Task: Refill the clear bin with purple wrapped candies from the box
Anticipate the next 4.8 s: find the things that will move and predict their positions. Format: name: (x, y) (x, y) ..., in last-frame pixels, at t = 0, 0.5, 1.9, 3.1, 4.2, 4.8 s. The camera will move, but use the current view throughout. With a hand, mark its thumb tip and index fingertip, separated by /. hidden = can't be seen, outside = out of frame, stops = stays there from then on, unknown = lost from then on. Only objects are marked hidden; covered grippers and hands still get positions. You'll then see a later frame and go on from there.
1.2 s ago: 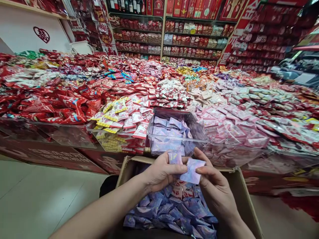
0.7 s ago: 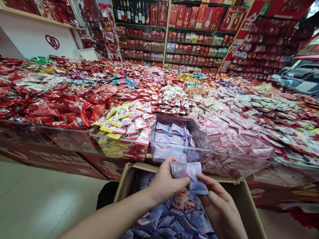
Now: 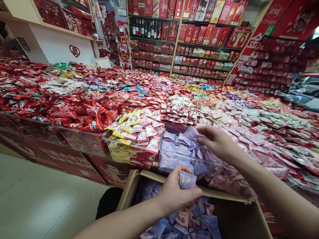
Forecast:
purple wrapped candy: (193, 135) (170, 144) (167, 144) (166, 146) (170, 146) (170, 146)
purple wrapped candy: (187, 180) (192, 188) (196, 195) (196, 199) (198, 205) (200, 203)
left hand: (204, 191)/(191, 175) (204, 201)/(196, 182) (207, 211)/(200, 189) (205, 216)/(203, 195) (205, 218)/(205, 199) (208, 218)/(206, 197)
right hand: (198, 141)/(194, 134) (175, 147)/(171, 144) (165, 151)/(166, 151) (169, 154)/(171, 154) (178, 138)/(178, 138) (180, 137)/(181, 137)

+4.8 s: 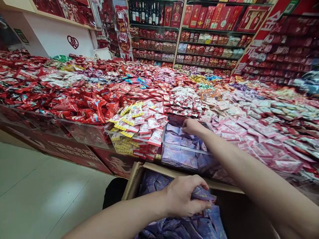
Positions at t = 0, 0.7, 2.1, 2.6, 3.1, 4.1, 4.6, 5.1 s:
purple wrapped candy: (203, 195) (191, 164) hidden (214, 135) hidden hidden hidden hidden
left hand: (211, 209)/(209, 189) (201, 173)/(187, 148) (192, 143)/(193, 142) (189, 141)/(189, 140) (188, 137)/(186, 136) (184, 137)/(182, 137) (185, 138)/(183, 137) (182, 138)/(180, 137)
right hand: (183, 130)/(183, 129) (198, 168)/(195, 159) unknown

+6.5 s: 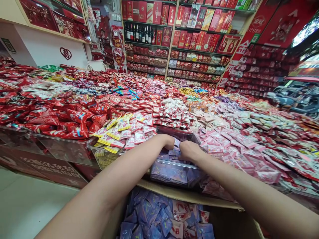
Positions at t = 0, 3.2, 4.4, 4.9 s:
right hand: (180, 157)/(181, 151) (178, 152)/(178, 147) (177, 155)/(175, 145) (176, 156)/(172, 146)

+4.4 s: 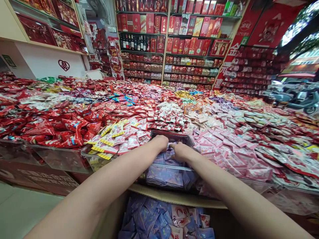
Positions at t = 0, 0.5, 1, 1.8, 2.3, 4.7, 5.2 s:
pink and red wrapped candy: (176, 233) (176, 233) (176, 233) (176, 233) (176, 233) (176, 233) (169, 229)
left hand: (168, 149)/(165, 146) (168, 148)/(167, 143) (169, 150)/(167, 148) (168, 151)/(166, 149) (167, 148)/(166, 144) outside/(153, 227) outside/(171, 217)

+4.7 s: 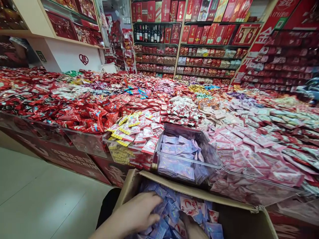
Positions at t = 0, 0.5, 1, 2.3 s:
pink and red wrapped candy: (180, 228) (179, 213) (186, 209) (192, 206)
left hand: (159, 222)/(163, 209) (175, 228)/(182, 202) (187, 201)/(185, 183) (193, 213)/(189, 191)

